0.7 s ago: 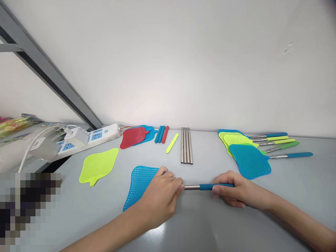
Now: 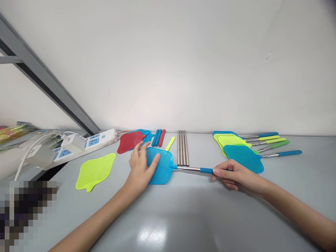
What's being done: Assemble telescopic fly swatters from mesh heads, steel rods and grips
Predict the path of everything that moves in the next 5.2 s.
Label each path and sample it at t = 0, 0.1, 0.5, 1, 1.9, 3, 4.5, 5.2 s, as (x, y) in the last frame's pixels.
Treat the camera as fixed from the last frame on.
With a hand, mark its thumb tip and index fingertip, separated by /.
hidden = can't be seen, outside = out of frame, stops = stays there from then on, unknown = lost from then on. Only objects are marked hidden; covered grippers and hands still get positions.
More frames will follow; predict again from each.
blue fly swatter: (180, 167) (180, 167) (180, 171) (180, 172) (180, 171) (181, 149) (175, 171) (179, 170)
left hand: (158, 155)/(152, 143) (156, 153)/(149, 143) (162, 158)/(156, 153) (162, 157)/(155, 153) (162, 158)/(155, 153) (162, 164)/(167, 150) (170, 160)/(184, 169) (174, 157)/(185, 169)
right hand: (214, 171)/(215, 184) (214, 170)/(215, 183) (213, 175)/(219, 187) (212, 178)/(217, 188) (214, 171)/(215, 183) (212, 173)/(208, 181) (204, 187)/(199, 203) (205, 187)/(199, 199)

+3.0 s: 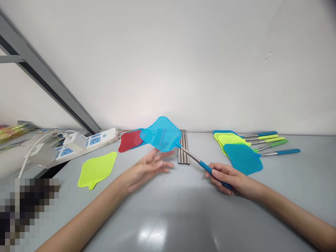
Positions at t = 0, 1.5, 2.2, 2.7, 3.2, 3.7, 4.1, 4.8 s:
blue fly swatter: (182, 148) (176, 168) (179, 168) (188, 168) (190, 167) (188, 163) (187, 161) (194, 165)
left hand: (162, 162)/(167, 148) (171, 158)/(184, 167) (174, 155)/(186, 166) (183, 157)/(192, 171) (184, 157)/(191, 167) (183, 155)/(190, 163) (182, 157)/(190, 166) (194, 163)/(200, 173)
right hand: (212, 171)/(208, 178) (204, 184)/(199, 199) (205, 184)/(199, 195) (209, 178)/(201, 186) (211, 171)/(198, 167) (215, 176)/(206, 159) (216, 163)/(204, 158) (214, 166)/(204, 163)

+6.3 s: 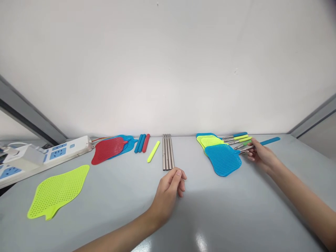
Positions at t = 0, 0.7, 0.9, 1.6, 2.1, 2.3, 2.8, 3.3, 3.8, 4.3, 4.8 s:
blue fly swatter: (234, 155) (237, 162) (236, 162) (233, 157) (237, 164) (235, 164) (234, 167) stops
blue fly swatter: (235, 153) (238, 159) (237, 159) (230, 152) (222, 155) stops
red mesh swatter head: (108, 149) (108, 149) (108, 149) (108, 149) (108, 149) (108, 149) (108, 149) (101, 152) (100, 157) (95, 145) (132, 192)
left hand: (180, 171)/(186, 182) (183, 174)/(188, 186) (184, 174)/(189, 187) (185, 175)/(189, 188) (185, 175)/(189, 189) (180, 170)/(183, 180) (140, 140)/(141, 140) (130, 152)/(128, 146) (129, 149)/(131, 151) (124, 140)/(128, 141) (148, 162)/(147, 169)
right hand: (250, 140)/(250, 146) (247, 149)/(246, 157) (247, 150)/(246, 158) (242, 150)/(245, 156) (243, 152)/(249, 160) (243, 150)/(250, 160) (237, 149)/(243, 163) (209, 184)/(209, 202) (209, 180)/(207, 194) (205, 179)/(201, 189) (182, 170)/(179, 158)

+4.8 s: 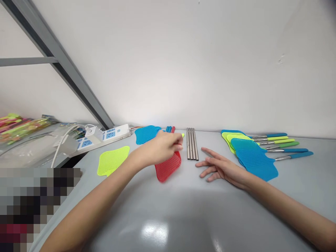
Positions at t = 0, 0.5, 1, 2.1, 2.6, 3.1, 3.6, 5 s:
red mesh swatter head: (168, 165) (188, 208) (195, 199) (210, 191) (218, 186) (224, 188) (223, 185) (198, 184)
steel rod: (196, 144) (194, 142) (201, 152) (205, 139) (207, 134) (227, 128) (221, 135) (219, 143)
left hand: (178, 145)/(177, 151) (208, 190)/(207, 191) (211, 183)/(209, 183) (212, 169)/(211, 170) (211, 167)/(212, 166) (211, 171)/(213, 163) (209, 166)/(210, 170) (203, 159)/(200, 170)
right hand: (207, 158)/(203, 149) (191, 155)/(190, 146) (197, 155)/(210, 164) (209, 141)/(211, 145) (221, 128)/(215, 130) (249, 105)/(240, 111) (241, 107)/(235, 117) (233, 117)/(227, 123)

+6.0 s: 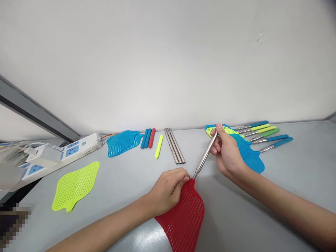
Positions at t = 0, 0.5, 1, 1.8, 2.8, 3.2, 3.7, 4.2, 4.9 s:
red mesh swatter head: (183, 217) (185, 213) (194, 189) (180, 180) (187, 173) (188, 175) (186, 177) stops
steel rod: (206, 154) (207, 155) (220, 142) (217, 147) (224, 138) (224, 144) (222, 147) stops
left hand: (186, 177)/(186, 189) (189, 173)/(185, 186) (188, 167)/(194, 172) (180, 165)/(184, 163) (183, 166)/(190, 162) (185, 169)/(191, 164) (183, 169)/(188, 162) (184, 167)/(188, 160) (184, 166)/(186, 159)
right hand: (219, 124)/(214, 136) (212, 133)/(217, 132) (229, 122)/(236, 121) (233, 123)/(241, 134) (232, 123)/(239, 121) (235, 122)/(247, 128) (236, 125)/(243, 136) stops

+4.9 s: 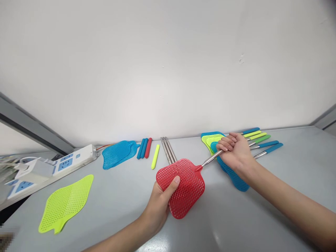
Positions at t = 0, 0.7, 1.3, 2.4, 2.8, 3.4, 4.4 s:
red mesh swatter head: (181, 187) (180, 185) (185, 188) (252, 217) (255, 210) (254, 219) (251, 224)
steel rod: (216, 154) (216, 153) (219, 150) (194, 162) (196, 166) (189, 183) (189, 179)
red grip: (148, 148) (148, 148) (148, 148) (152, 149) (150, 143) (145, 155) (149, 155)
left hand: (180, 176)/(183, 169) (178, 176)/(182, 168) (182, 178)/(187, 172) (152, 153)/(148, 156) (143, 139)/(146, 142) (140, 142)/(143, 141) (142, 146)/(144, 141)
right hand: (228, 134)/(237, 143) (226, 133)/(236, 140) (204, 147)/(213, 151) (193, 162)/(189, 172) (195, 165)/(191, 177) (187, 181)/(185, 195) (186, 173)/(187, 191)

